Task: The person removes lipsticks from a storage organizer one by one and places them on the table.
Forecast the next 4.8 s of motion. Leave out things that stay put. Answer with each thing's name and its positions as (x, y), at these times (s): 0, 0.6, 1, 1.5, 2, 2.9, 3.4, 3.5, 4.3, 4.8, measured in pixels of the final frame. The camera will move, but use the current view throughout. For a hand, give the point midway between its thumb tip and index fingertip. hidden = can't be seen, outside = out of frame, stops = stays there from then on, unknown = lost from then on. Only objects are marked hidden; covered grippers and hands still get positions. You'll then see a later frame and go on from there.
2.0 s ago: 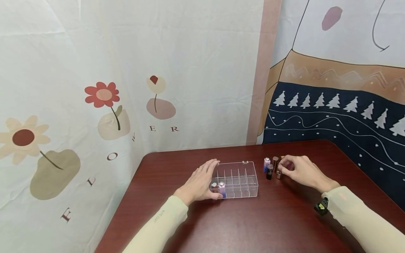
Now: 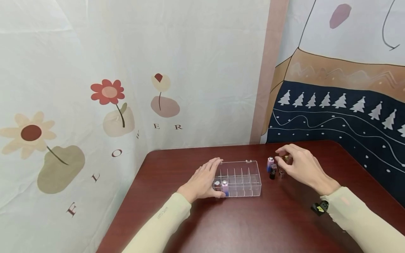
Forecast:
pink and blue gradient lipstick: (225, 188) (225, 188) (225, 188) (225, 188) (225, 188) (225, 189) (226, 188) (226, 186) (229, 178) (237, 171)
right hand: (272, 158) (249, 165) (232, 173) (221, 181) (219, 186) (218, 186) (218, 184) (219, 183) (222, 175) (232, 169)

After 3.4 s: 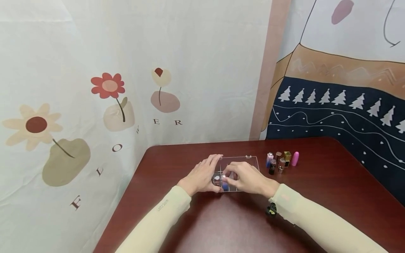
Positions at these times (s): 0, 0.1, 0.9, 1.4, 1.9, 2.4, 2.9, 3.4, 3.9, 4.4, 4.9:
pink and blue gradient lipstick: (225, 183) (225, 181) (229, 174) (237, 166) (248, 161) (267, 153) (283, 149) (293, 152) (294, 158) (291, 164) (290, 166)
right hand: (218, 180) (218, 178) (222, 170) (232, 164) (245, 158) (263, 150) (281, 145) (289, 147) (288, 154) (286, 159) (286, 161)

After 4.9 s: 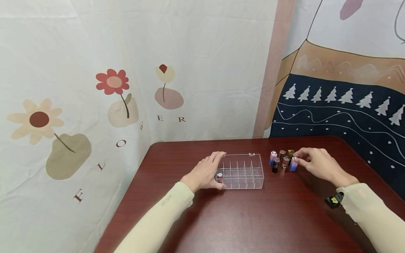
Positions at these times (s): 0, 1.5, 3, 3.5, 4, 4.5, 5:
silver metallic lipstick: (220, 179) (220, 179) (220, 178) (220, 178) (221, 175) (225, 169) (232, 164)
right hand: (289, 159) (237, 164) (214, 178) (214, 177) (215, 172) (218, 165) (226, 161)

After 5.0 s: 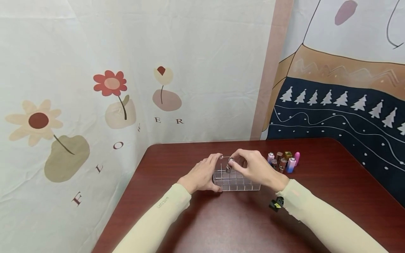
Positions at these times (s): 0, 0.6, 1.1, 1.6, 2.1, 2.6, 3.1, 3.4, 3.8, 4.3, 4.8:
silver metallic lipstick: (230, 166) (246, 159) (263, 154) (281, 151) (298, 152) (304, 158) (300, 166) stops
right hand: (224, 162) (240, 158) (259, 152) (278, 147) (296, 147) (301, 154) (296, 161) (296, 162) (296, 161) (297, 158) (293, 155)

